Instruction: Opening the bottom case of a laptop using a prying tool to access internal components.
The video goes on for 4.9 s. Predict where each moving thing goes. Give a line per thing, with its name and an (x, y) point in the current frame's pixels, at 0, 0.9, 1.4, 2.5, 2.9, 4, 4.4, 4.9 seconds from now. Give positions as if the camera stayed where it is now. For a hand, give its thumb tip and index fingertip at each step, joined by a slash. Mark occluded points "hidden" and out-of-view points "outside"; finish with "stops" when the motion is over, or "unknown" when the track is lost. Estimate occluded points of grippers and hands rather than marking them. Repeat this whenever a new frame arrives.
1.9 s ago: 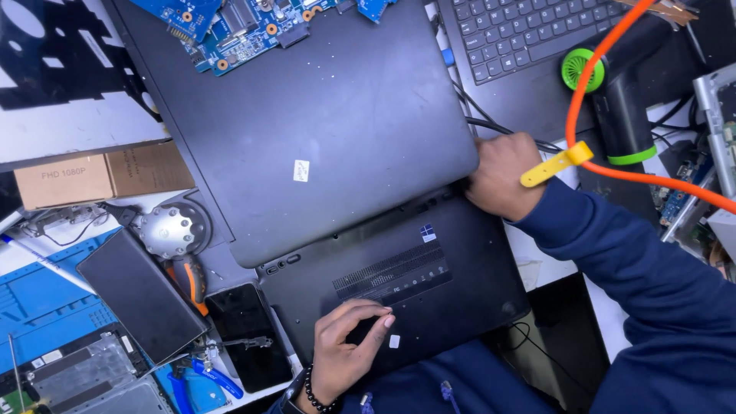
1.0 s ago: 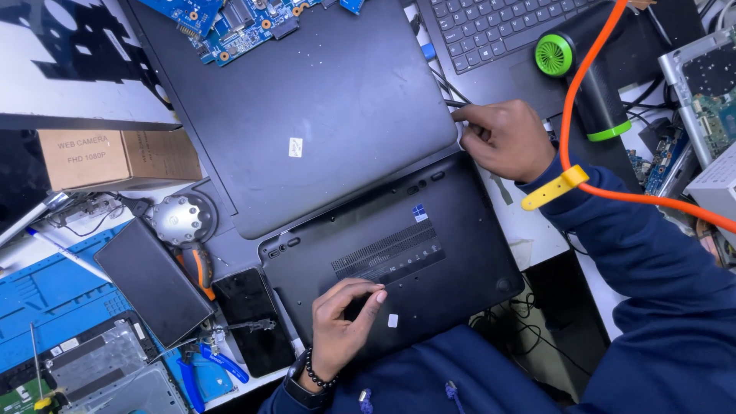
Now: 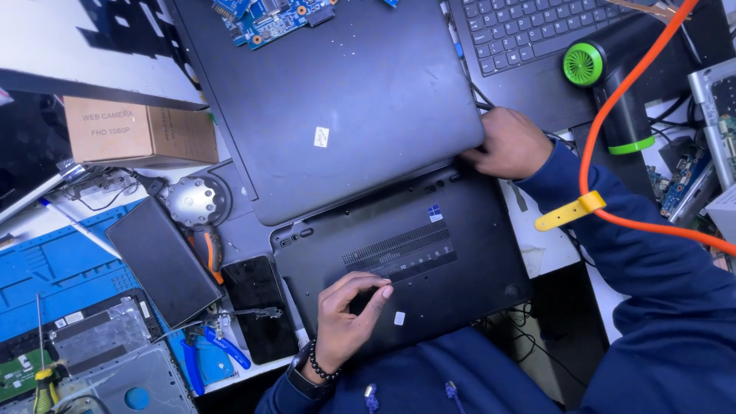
right hand: (469, 150)/(478, 147) (475, 143)/(489, 143) (472, 147)/(493, 146) (475, 140)/(490, 142) (480, 138)/(490, 136) (482, 141)/(501, 139) (482, 143)/(504, 144) (476, 146)/(498, 145)

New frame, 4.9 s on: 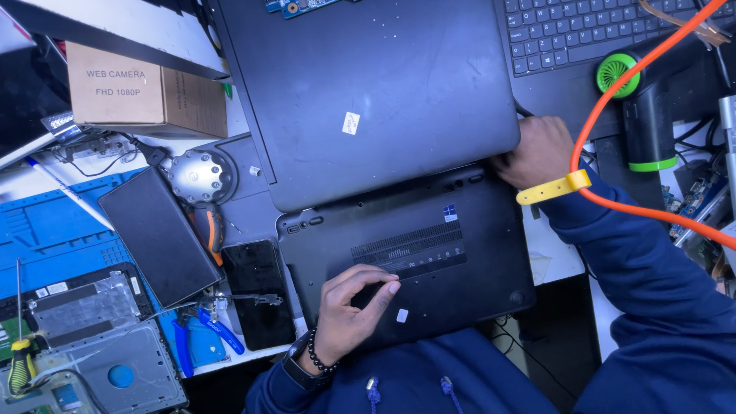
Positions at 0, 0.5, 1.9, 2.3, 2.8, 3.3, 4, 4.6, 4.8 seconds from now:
left hand: (398, 284)/(395, 281) (394, 285)/(392, 280) (390, 285)/(388, 281) (392, 287)/(390, 283) (395, 287)/(394, 283) (403, 311)/(402, 311) (388, 321)/(381, 311) (356, 319)/(349, 315) (348, 314)/(340, 311)
right hand: (497, 147)/(520, 150) (495, 144)/(528, 143) (497, 142)/(529, 138) (510, 140)/(534, 142) (460, 230)/(455, 228) (430, 285)/(423, 301) (416, 300)/(413, 300) (380, 320)/(379, 318) (366, 313)/(366, 311)

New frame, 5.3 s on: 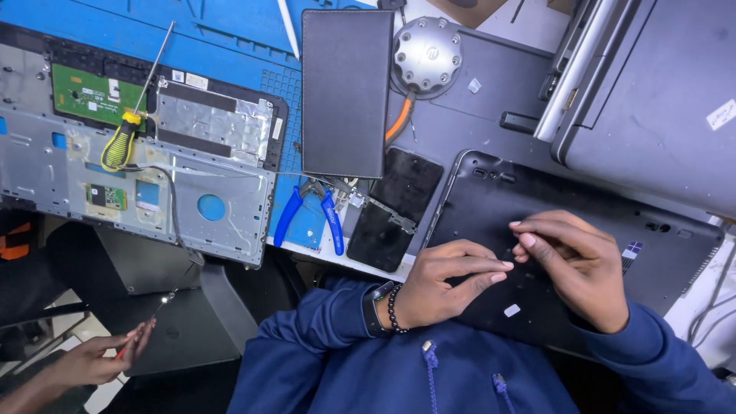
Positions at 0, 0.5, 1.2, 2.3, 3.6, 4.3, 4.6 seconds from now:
left hand: (502, 277)/(510, 265) (498, 271)/(510, 261) (462, 246)/(478, 246) (456, 174)/(479, 169) (445, 145)/(460, 157) (450, 159)/(465, 152) (454, 168)/(465, 151)
right hand: (524, 239)/(513, 228) (515, 259)/(516, 250) (502, 257)/(506, 254) (499, 256)/(501, 249) (494, 254)/(497, 253) stops

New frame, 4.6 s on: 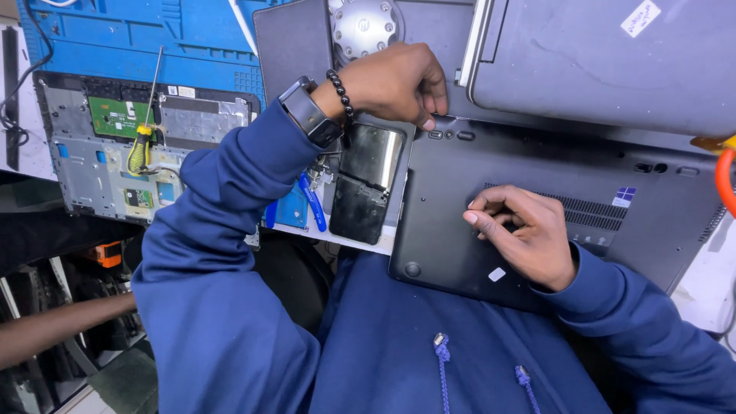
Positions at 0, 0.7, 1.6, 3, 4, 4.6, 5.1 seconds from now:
dark grey pen-style electric screwdriver: (473, 108) (473, 108) (473, 108) (499, 89) (407, 138) (482, 72) (450, 117)
left hand: (430, 134)/(440, 115) (418, 119)/(438, 101) (458, 238)/(468, 218) (435, 244)/(435, 247) (435, 241)/(433, 237) (434, 236)/(431, 232) (421, 231)/(421, 228)
right hand: (467, 214)/(474, 214) (468, 214)/(474, 215) (487, 213)/(488, 213) (569, 109)/(552, 73) (429, 192)/(416, 129) (460, 134)/(471, 88) (442, 124)/(453, 85)

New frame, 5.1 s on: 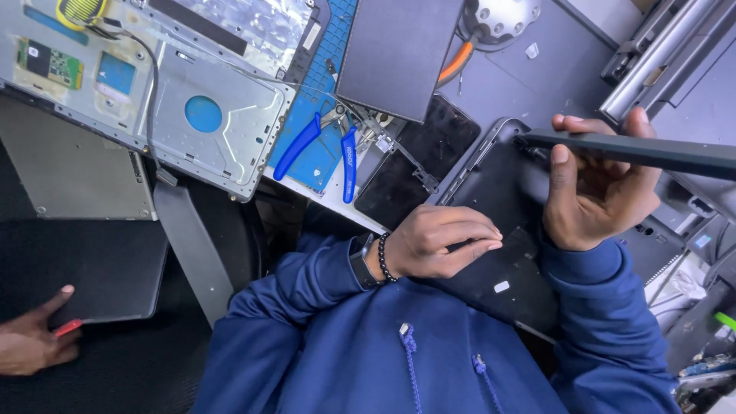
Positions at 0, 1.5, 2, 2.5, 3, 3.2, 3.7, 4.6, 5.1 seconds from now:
dark grey pen-style electric screwdriver: (644, 152) (623, 140) (623, 140) (631, 138) (631, 143) (631, 141) (635, 139) (641, 143) outside
left hand: (497, 241)/(496, 238) (500, 240)/(499, 238) (501, 240)/(499, 237) (502, 240)/(501, 238) (502, 239)/(501, 236) (504, 239)/(502, 237) (506, 237)/(505, 234) (504, 239)/(503, 236) (522, 255)/(530, 250)
right hand: (567, 144)/(638, 118) (567, 136)/(600, 127) (567, 136)/(599, 127) (569, 136)/(596, 130) (566, 136)/(594, 129) (567, 135)/(595, 129) (568, 135)/(598, 129) (571, 139)/(609, 123) (682, 258)/outside

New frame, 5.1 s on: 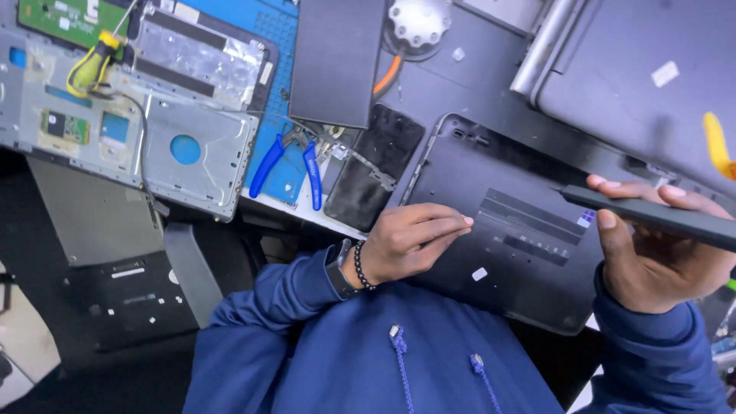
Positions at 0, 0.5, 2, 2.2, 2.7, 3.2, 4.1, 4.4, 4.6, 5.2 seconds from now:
dark grey pen-style electric screwdriver: (661, 216) outside outside outside outside outside outside outside outside (724, 280)
left hand: (465, 231)/(468, 224) (519, 216)/(571, 223) (626, 206)/(656, 213) (629, 206)/(656, 214) (646, 206)/(667, 208) (548, 282)/(570, 241) (526, 261)/(550, 231) stops
right hand: (604, 210)/(663, 199) (705, 281)/(735, 252) outside outside outside outside (697, 246)/outside (692, 241)/outside (678, 243)/(734, 241) (653, 253)/(710, 240)

